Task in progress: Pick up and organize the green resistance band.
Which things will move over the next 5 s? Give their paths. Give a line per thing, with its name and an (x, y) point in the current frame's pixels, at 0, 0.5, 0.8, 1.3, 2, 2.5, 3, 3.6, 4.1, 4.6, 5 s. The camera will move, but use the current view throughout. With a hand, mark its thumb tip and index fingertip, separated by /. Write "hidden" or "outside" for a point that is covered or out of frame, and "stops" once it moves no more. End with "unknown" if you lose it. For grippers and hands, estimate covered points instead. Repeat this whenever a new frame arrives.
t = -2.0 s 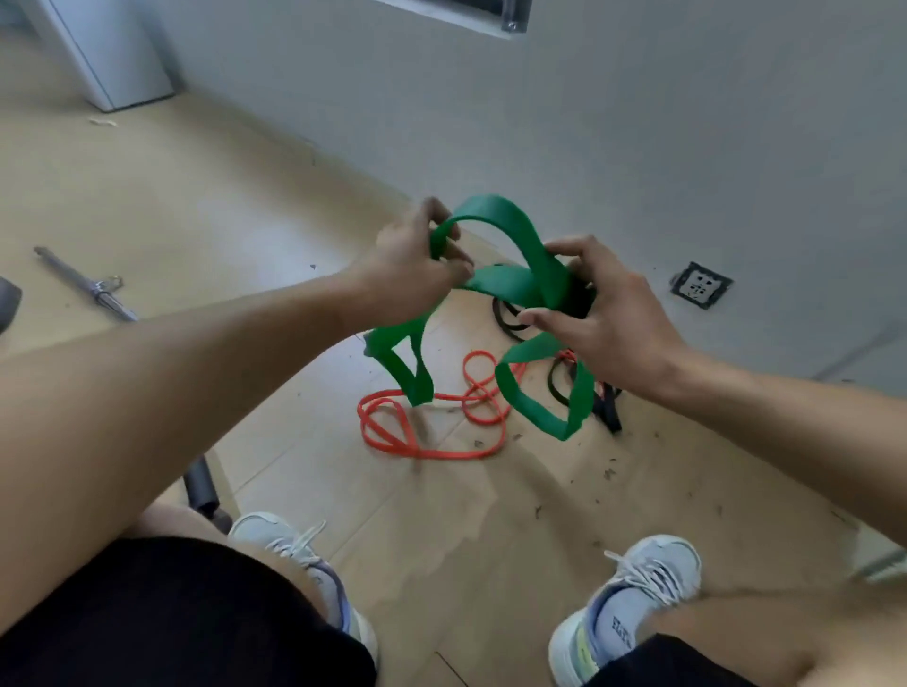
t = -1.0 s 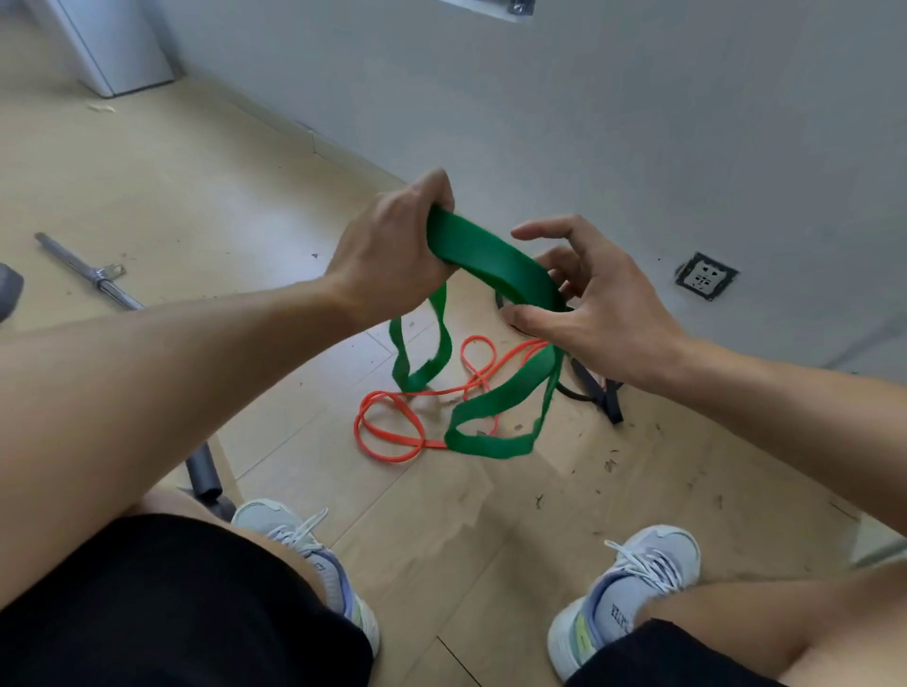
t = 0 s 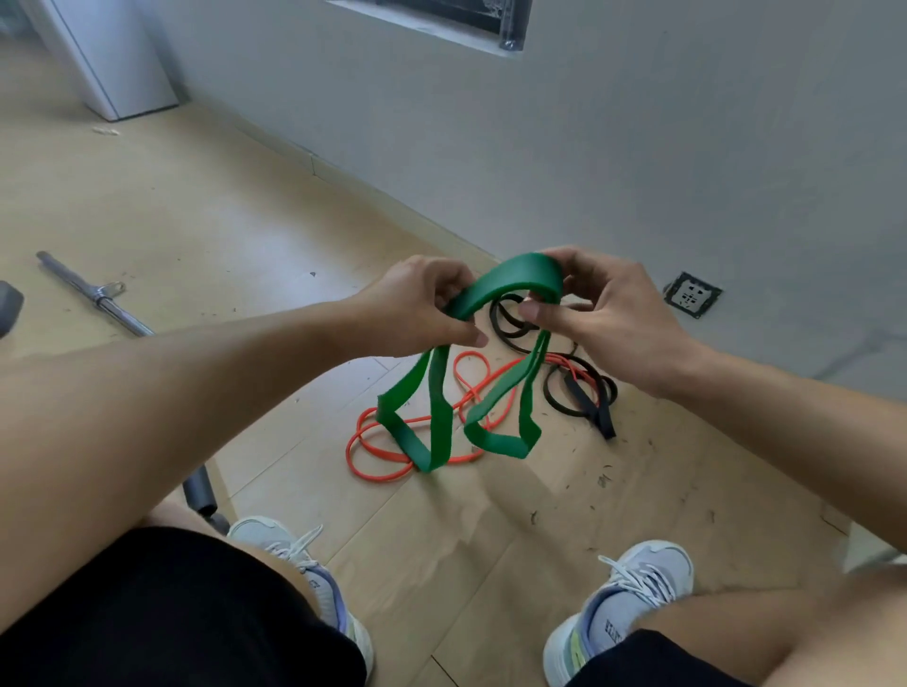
green resistance band: (503, 283) (489, 267) (501, 378) (477, 349) (459, 373) (453, 374) (452, 376) (435, 388) (446, 394) (478, 381) (500, 286)
left hand: (490, 337)/(479, 309) (488, 302)/(478, 274) (508, 294)/(492, 273) (439, 251)/(414, 246) (395, 292)/(372, 288) (396, 299)/(373, 289) (375, 307)/(364, 299) (412, 334)/(407, 303) (448, 322)/(463, 301) (485, 309)/(505, 283) (462, 312)/(481, 283)
right hand: (520, 309)/(520, 276) (563, 300)/(552, 272) (538, 352)/(535, 316) (547, 454)/(534, 440) (615, 368)/(609, 377) (606, 412)/(610, 376) (643, 395)/(639, 385) (616, 449)/(596, 423) (497, 394)/(503, 311) (508, 353)/(522, 333) (534, 351)/(534, 298)

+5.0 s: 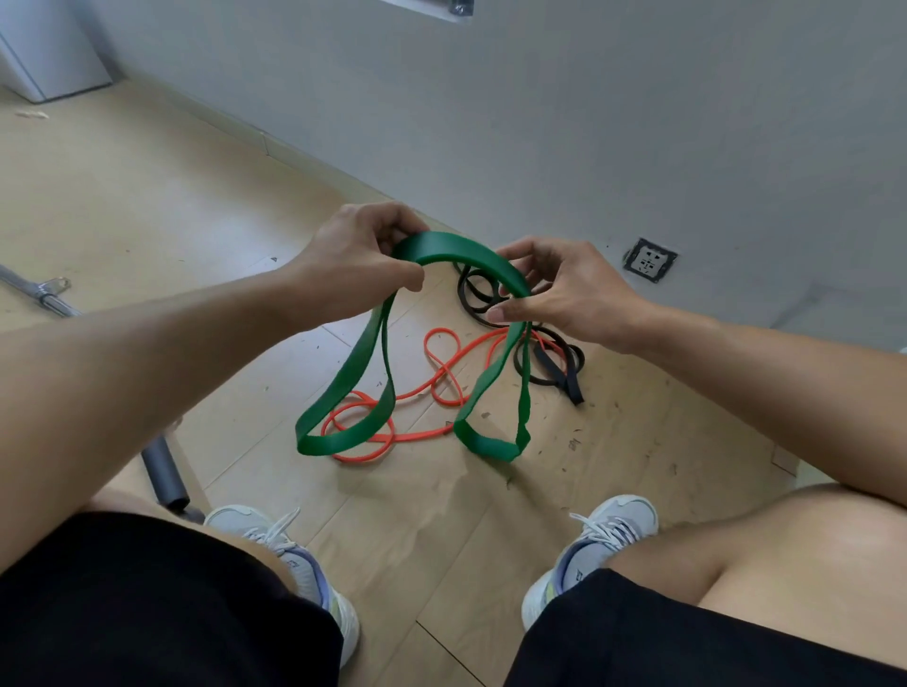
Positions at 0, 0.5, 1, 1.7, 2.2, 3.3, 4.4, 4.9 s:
green resistance band: (453, 255) (464, 265) (473, 272) (457, 350) (456, 351) (455, 319) (490, 391) (449, 406)
left hand: (416, 282)/(434, 252) (434, 312)/(434, 273) (457, 292)/(455, 267) (486, 282)/(479, 249) (497, 276)/(486, 247) (501, 166)/(489, 169) (407, 351)/(399, 282) (454, 397)/(449, 369)
right hand: (491, 317)/(490, 266) (480, 304)/(484, 253) (486, 306)/(479, 254) (485, 310)/(481, 263) (489, 308)/(479, 266) (406, 378)/(419, 352) (477, 393)/(476, 363) (461, 398)/(471, 346)

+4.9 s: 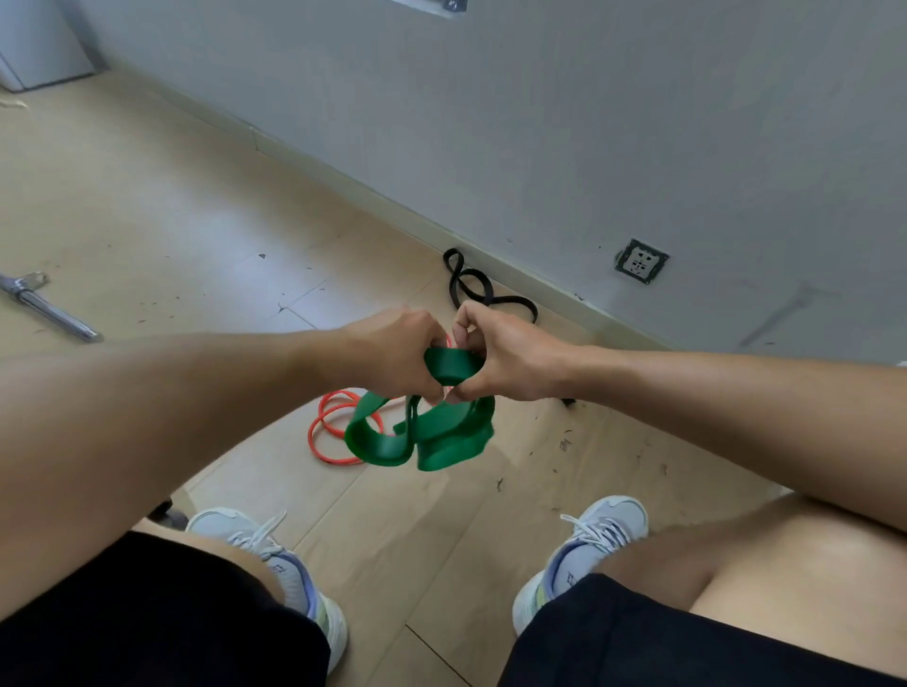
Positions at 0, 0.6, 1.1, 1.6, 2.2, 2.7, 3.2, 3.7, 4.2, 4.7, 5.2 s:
green resistance band: (439, 408) (435, 392) (433, 388) (432, 379) (435, 362) (453, 357) (446, 346) (443, 341) (445, 343) (465, 357) (459, 359)
left hand: (445, 399)/(440, 371) (445, 360)/(430, 342) (434, 364)/(419, 346) (444, 363)/(435, 340) (423, 340)/(410, 319) (442, 344)/(433, 311) (462, 298)/(453, 282) (469, 285)/(455, 254) (478, 272)/(461, 244) (432, 234)/(409, 234) (437, 227)/(409, 235)
right hand: (453, 400)/(463, 347) (451, 394)/(453, 361) (460, 392)/(446, 355) (451, 404)/(462, 372) (471, 353)/(460, 322) (466, 340)/(454, 297) (449, 370)/(461, 348) (439, 379)/(451, 340) (415, 377)/(420, 349) (445, 346)/(436, 343) (408, 370)/(410, 348)

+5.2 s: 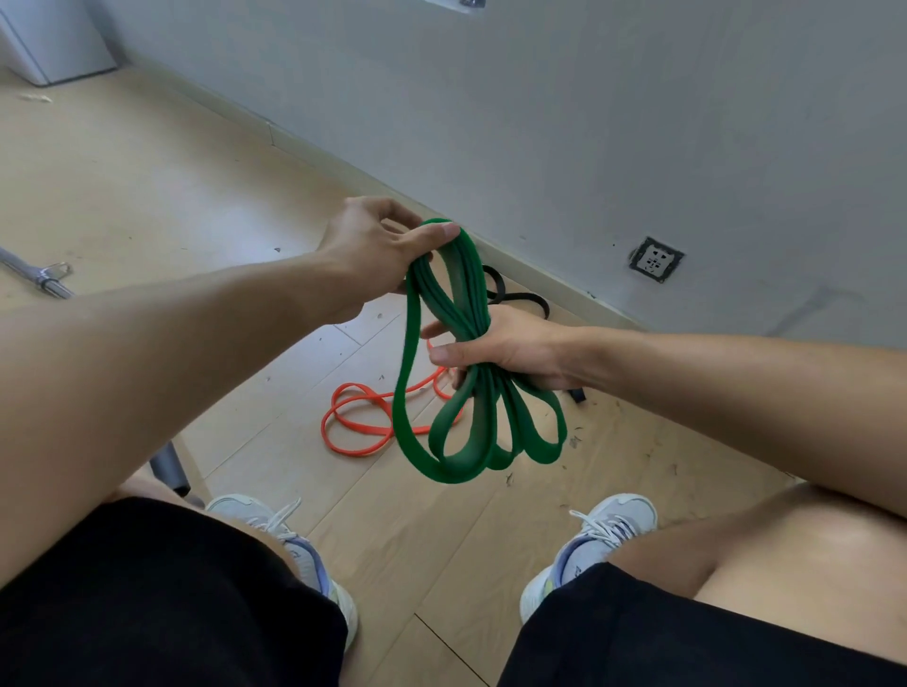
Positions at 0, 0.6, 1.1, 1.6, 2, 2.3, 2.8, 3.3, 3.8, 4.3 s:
green resistance band: (475, 351) (464, 342) (455, 341) (478, 342) (486, 363) (489, 381) (461, 344) (460, 342) (462, 345) (488, 305)
left hand: (457, 221)/(428, 228) (477, 210)/(431, 221) (458, 193)/(416, 218) (411, 242)/(397, 258) (428, 332)/(421, 285) (434, 333)/(412, 327) (452, 313)/(435, 291) (447, 312)/(426, 290) (479, 320)/(450, 291) (493, 303)/(483, 285)
right hand: (425, 361)/(427, 341) (413, 361)/(429, 354) (406, 343)/(424, 337) (440, 321)/(452, 283) (441, 341)/(445, 297) (453, 375)/(452, 361) (467, 363)/(465, 333) (498, 353)/(485, 333) (491, 317)/(483, 252) (492, 298)/(486, 271)

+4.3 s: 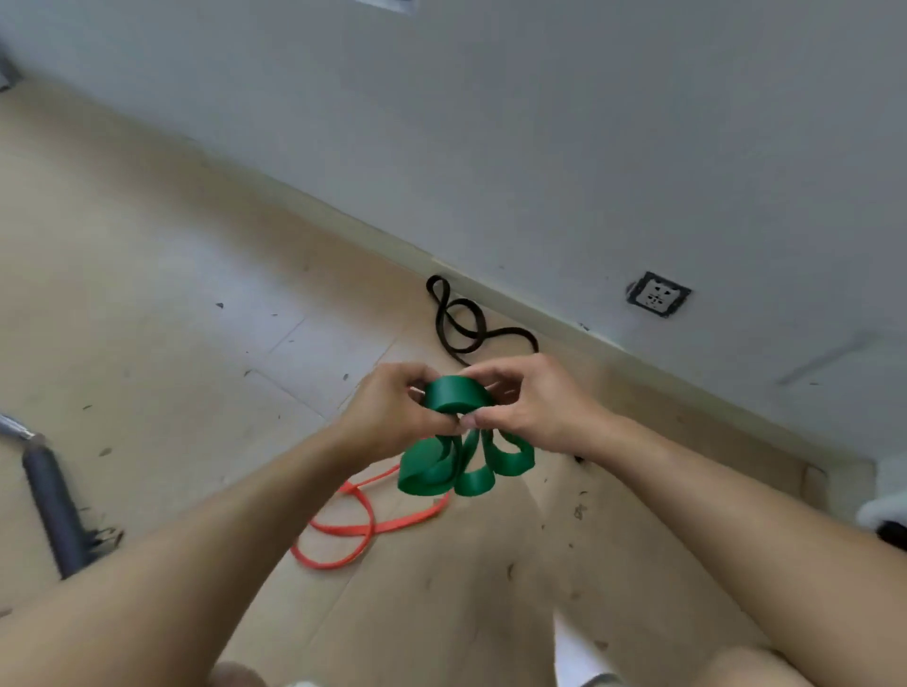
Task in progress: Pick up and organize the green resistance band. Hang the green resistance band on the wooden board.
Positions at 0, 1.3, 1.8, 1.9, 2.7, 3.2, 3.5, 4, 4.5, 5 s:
green resistance band: (461, 432) hidden hidden hidden outside outside outside outside outside outside

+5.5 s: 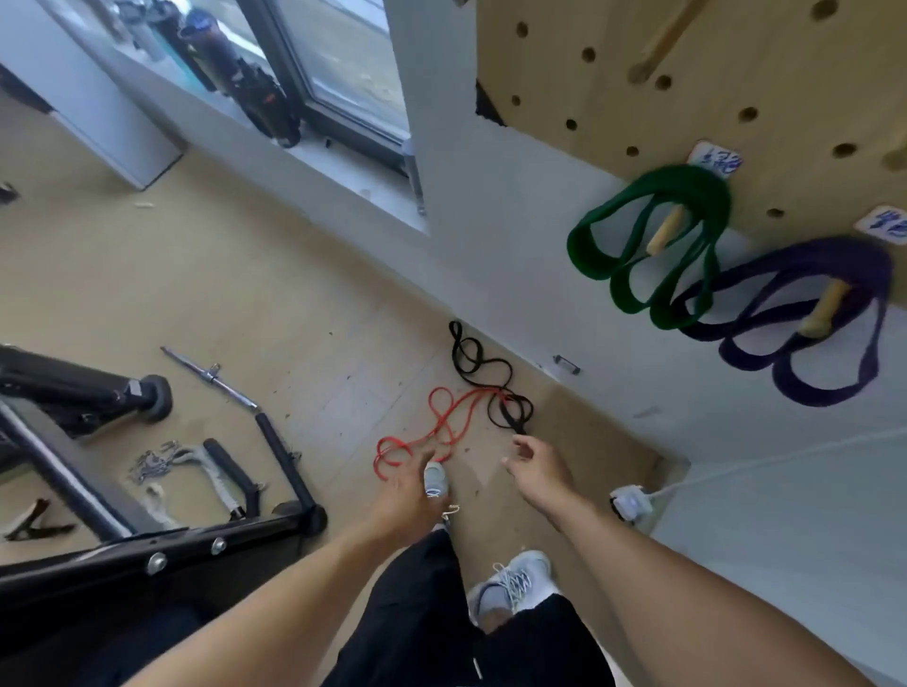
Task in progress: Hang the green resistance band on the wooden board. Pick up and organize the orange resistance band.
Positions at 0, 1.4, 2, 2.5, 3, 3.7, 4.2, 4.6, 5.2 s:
orange resistance band: (437, 425) (437, 425) (436, 445) (413, 463) (400, 513) (399, 500) (404, 485) (396, 506) (393, 500)
left hand: (442, 491)/(434, 448) (376, 479)/(386, 461) (394, 491)/(406, 477) (396, 478)/(393, 445) (399, 495)/(395, 494) (398, 486)/(396, 482) (387, 485)/(388, 479) (394, 492)/(393, 486) (386, 481)/(394, 483)
right hand: (503, 460)/(508, 440) (432, 448)/(422, 437) (444, 453)/(443, 448) (399, 469)/(396, 461) (405, 496)/(405, 488) (402, 482)/(407, 482) (425, 466)/(424, 463) (402, 498)/(397, 466) (400, 478)/(396, 472)

